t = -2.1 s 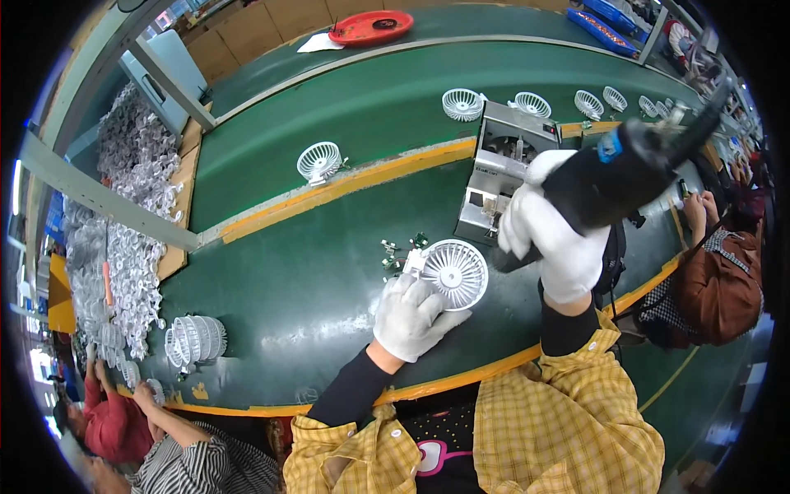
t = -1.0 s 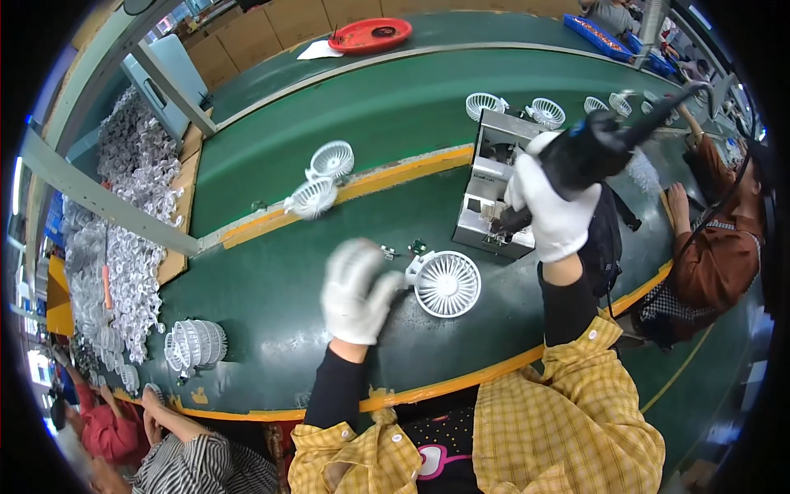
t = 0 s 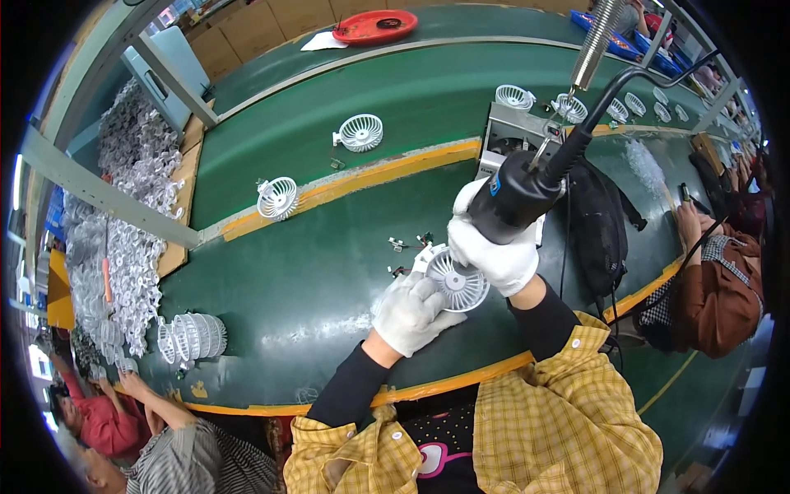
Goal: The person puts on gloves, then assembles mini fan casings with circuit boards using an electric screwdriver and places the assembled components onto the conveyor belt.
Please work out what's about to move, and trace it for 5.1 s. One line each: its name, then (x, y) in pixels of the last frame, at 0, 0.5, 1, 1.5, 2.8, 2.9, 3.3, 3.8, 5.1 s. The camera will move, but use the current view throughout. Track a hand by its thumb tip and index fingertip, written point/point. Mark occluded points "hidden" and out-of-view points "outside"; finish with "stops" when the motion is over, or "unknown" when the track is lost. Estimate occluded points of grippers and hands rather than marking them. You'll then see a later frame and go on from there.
black electric screwdriver: (509, 204) (563, 158) (503, 236) (603, 210) (530, 211) (582, 177) (565, 188) (478, 235) (559, 187)
white fan casing with circuit board: (456, 278) (456, 277) (450, 278) (430, 261) (361, 165) stops
white fan casing with circuit board: hidden hidden hidden (453, 285) (454, 278) (454, 279) (455, 278) (449, 281) (433, 125)
right hand: (452, 226)/(462, 207) (512, 171)/(521, 158) (445, 262)/(455, 239) (526, 214)/(534, 202) (471, 223)/(484, 199) (515, 176)/(526, 161) (498, 201)/(510, 181) (429, 263)/(436, 241) (503, 192)/(513, 174)

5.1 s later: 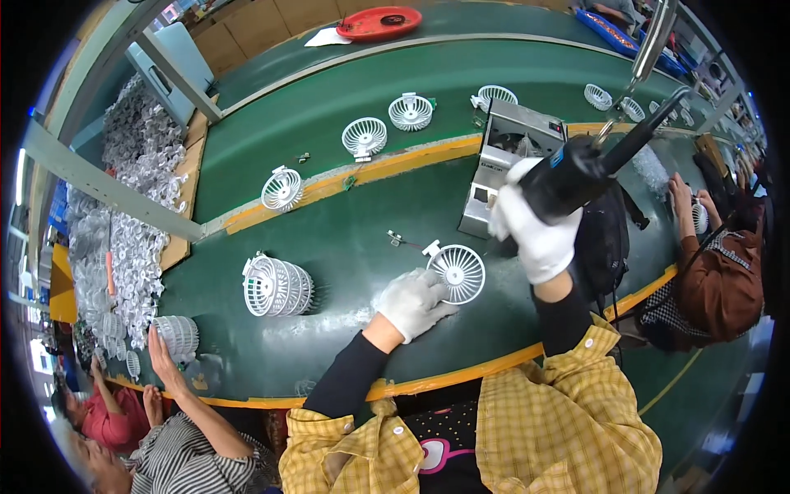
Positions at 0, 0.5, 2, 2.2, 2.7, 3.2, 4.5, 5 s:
black electric screwdriver: (562, 183) (492, 219) (519, 221) (509, 229) (463, 255) (474, 240) (540, 170) (550, 185)
white fan casing with circuit board: (281, 189) (281, 189) (281, 189) (281, 189) (291, 182) (348, 126) stops
white fan casing with circuit board: (456, 273) (451, 275) (452, 242) (387, 175) (396, 109) stops
white fan casing with circuit board: (262, 285) (262, 285) (262, 285) (262, 285) (262, 285) (262, 285) (447, 252) (449, 264)
left hand: (453, 310)/(442, 299) (455, 308)/(442, 299) (426, 280)/(419, 269) (362, 215)/(350, 205) (321, 170)/(282, 170) (371, 270)/(362, 236) (447, 301)/(437, 278) (459, 305)/(447, 301)
right hand: (505, 187)/(515, 169) (447, 243)/(456, 223) (461, 249)/(472, 222) (458, 258)/(469, 225) (430, 281)/(437, 259) (434, 270)/(441, 246) (494, 185)/(506, 165) (476, 203)/(490, 171)

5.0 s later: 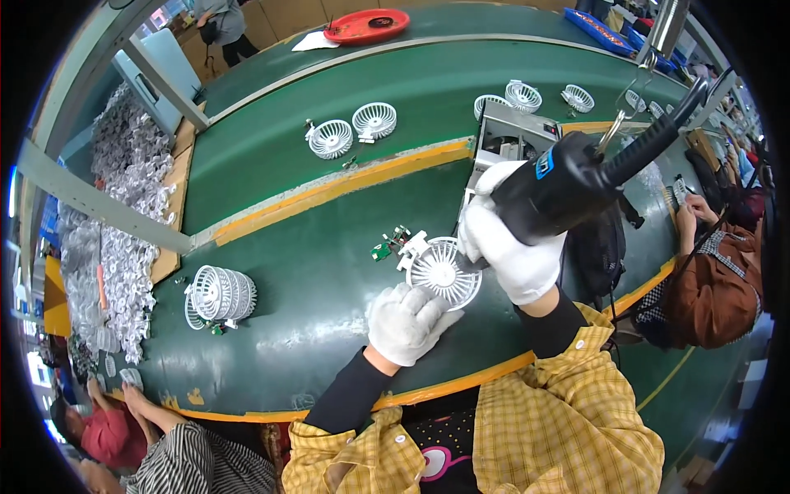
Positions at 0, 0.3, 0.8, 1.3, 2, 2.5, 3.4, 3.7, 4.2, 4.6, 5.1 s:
black electric screwdriver: (548, 191) (545, 186) (515, 191) (563, 145) (494, 221) (592, 205) (512, 189) (492, 192) (570, 158) (532, 210) (453, 227)
white fan casing with circuit board: (443, 273) (445, 273) (443, 275) (442, 269) (419, 266) (421, 262) (318, 164) stops
white fan casing with circuit board: hidden hidden hidden hidden hidden hidden (442, 274) (442, 275) (442, 274) (440, 274) (363, 248)
left hand: (454, 313)/(443, 309) (455, 313)/(445, 308) (456, 313)/(447, 309) (442, 317)/(433, 296) (453, 311)/(441, 304) (432, 304)/(419, 293) (446, 315)/(433, 305) (447, 316)/(433, 306) (449, 315)/(431, 306) (450, 313)/(435, 304) (454, 310)/(439, 295)
right hand: (471, 212)/(486, 178) (462, 215)/(475, 179) (445, 225)/(455, 198) (514, 153)/(523, 143) (425, 255)/(432, 232) (494, 215)/(501, 184) (448, 214)/(460, 187) (434, 228)/(442, 202) (511, 163)/(520, 155) (454, 239)/(463, 207) (402, 271)/(405, 240)

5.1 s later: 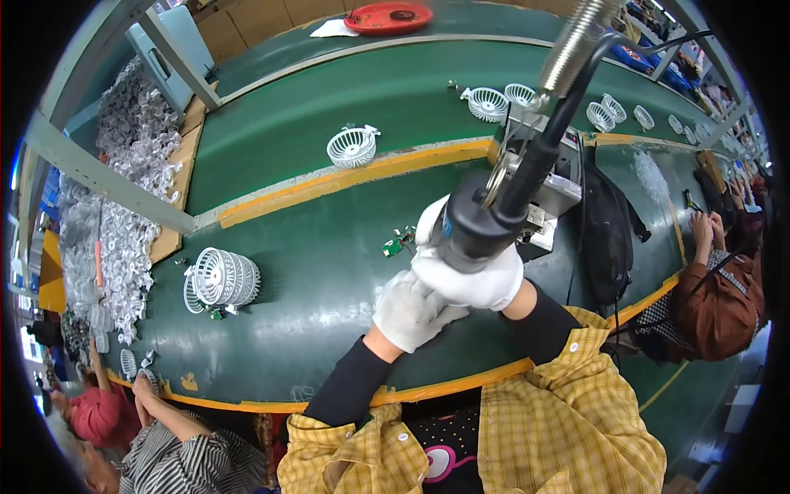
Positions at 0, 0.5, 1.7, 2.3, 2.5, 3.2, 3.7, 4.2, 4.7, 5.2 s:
black electric screwdriver: (476, 225) (597, 163) (608, 175) (554, 217) (544, 220) (495, 233) (626, 177) (619, 179) (528, 204) (511, 207)
white fan casing with circuit board: (383, 216) (305, 162) stops
white fan casing with circuit board: hidden (453, 275) (451, 273) (448, 275) (446, 275) (443, 282) (384, 197) (385, 121) stops
left hand: (464, 309)/(449, 293) (416, 285)/(405, 262) (454, 311)/(437, 301) (459, 310)/(443, 299) (459, 308)/(445, 297) (457, 308)/(442, 296) (392, 238)/(378, 230) (425, 290)/(417, 271) (449, 312)/(437, 300) (450, 311)/(437, 299)
right hand: (421, 266)/(427, 235) (547, 159)/(557, 151) (550, 168)/(555, 159) (486, 227)/(494, 201) (470, 235)/(478, 209) (434, 256)/(441, 234) (567, 167)/(570, 147) (560, 170)/(569, 157) (471, 221)/(482, 199) (463, 232)/(470, 208)

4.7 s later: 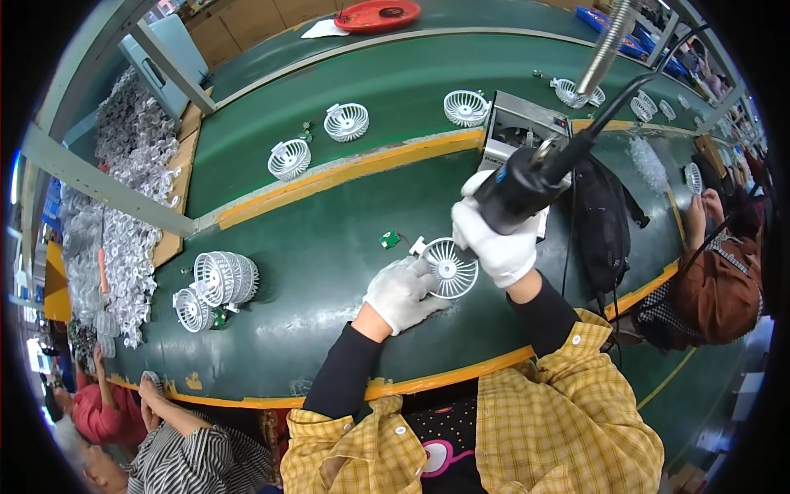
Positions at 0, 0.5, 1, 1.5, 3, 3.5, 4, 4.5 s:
black electric screwdriver: (516, 191) (499, 195) (571, 177) (476, 229) (488, 232) (497, 233) (479, 231) (650, 150)
left hand: (445, 303)/(433, 291) (447, 303)/(432, 291) (449, 301)/(435, 290) (453, 300)/(441, 286) (454, 298)/(444, 279) (455, 299)/(440, 284) stops
right hand: (459, 211)/(469, 188) (452, 222)/(458, 198) (506, 184)/(517, 165) (428, 253)/(436, 229) (426, 258)/(439, 233) (427, 261)/(440, 234) (431, 255)/(439, 233) (591, 105)/(604, 86)

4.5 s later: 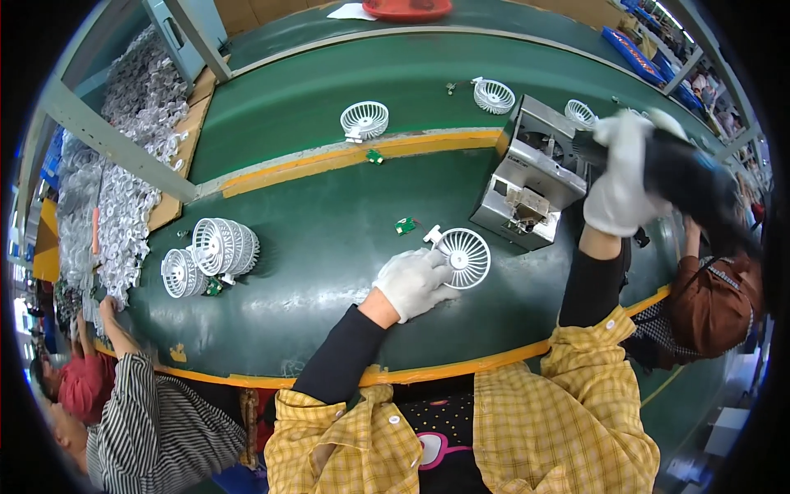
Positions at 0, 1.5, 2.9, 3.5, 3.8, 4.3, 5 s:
black electric screwdriver: (667, 170) (604, 223) (666, 152) (605, 154) (595, 176) (594, 166) (548, 159)
white fan casing with circuit board: (460, 258) (448, 226) (442, 56) stops
stack of white fan casings: (226, 247) (226, 247) (394, 232) (461, 249) (463, 248) stops
left hand: (456, 295)/(444, 280) (447, 261)/(436, 247) (412, 270)/(403, 223) (462, 299)/(456, 272) (458, 289)/(456, 276) (461, 297)/(455, 286) (463, 295)/(454, 285)
right hand: (619, 121)/(632, 107) (540, 227)/(550, 207) (603, 109)/(612, 94) (552, 149)/(563, 139) (543, 179)/(553, 164) (519, 171)/(532, 145) (483, 182)/(496, 159)

